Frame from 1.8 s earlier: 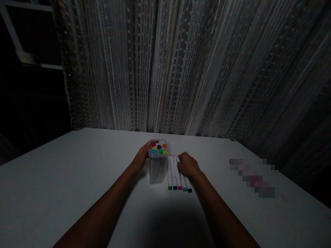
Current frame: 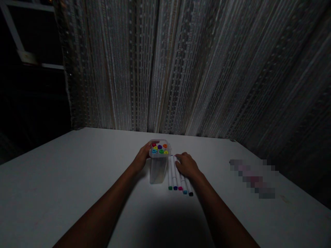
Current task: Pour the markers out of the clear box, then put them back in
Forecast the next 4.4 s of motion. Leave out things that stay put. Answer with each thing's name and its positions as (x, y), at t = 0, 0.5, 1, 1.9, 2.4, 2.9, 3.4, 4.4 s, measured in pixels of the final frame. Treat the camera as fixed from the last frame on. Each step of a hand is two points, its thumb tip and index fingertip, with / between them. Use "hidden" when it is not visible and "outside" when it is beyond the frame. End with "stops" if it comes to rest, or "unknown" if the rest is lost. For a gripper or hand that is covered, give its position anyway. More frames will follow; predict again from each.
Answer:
right hand: (177, 161)/(175, 156) (173, 162)/(173, 157) (173, 163)/(172, 158) (172, 164)/(172, 158) (177, 164)/(172, 160) (175, 163)/(172, 159) (174, 164)/(171, 159) (170, 167)/(167, 162)

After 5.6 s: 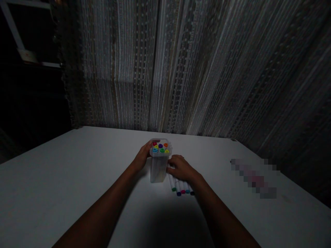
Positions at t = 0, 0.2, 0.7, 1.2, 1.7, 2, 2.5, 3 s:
right hand: (166, 169)/(165, 166) (166, 169)/(165, 166) (172, 164)/(169, 160) (173, 162)/(173, 161) (178, 163)/(172, 159) stops

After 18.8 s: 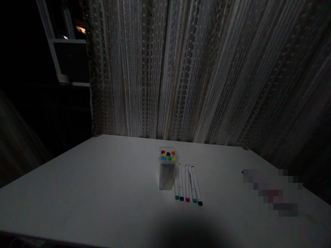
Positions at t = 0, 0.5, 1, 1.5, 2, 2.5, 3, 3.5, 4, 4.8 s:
white marker with black cap: (197, 185) (197, 185) (197, 185) (197, 185) (197, 185) (197, 190) (197, 197) (195, 196) (194, 194) (194, 194)

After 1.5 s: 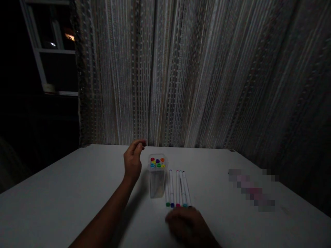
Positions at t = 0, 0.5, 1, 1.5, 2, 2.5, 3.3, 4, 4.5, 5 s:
white marker with black cap: (187, 189) (187, 189) (187, 195) (187, 202) (186, 201) (184, 199) (185, 199) (185, 199) (187, 203) (184, 160)
left hand: (140, 144)/(145, 144) (146, 157)/(153, 156) (149, 159)/(155, 157) (151, 161)/(158, 159) (149, 160)/(157, 165) (149, 160)/(157, 166) (150, 160)/(158, 166) (149, 161)/(157, 165) (149, 160)/(158, 165) (156, 177)/(158, 153)

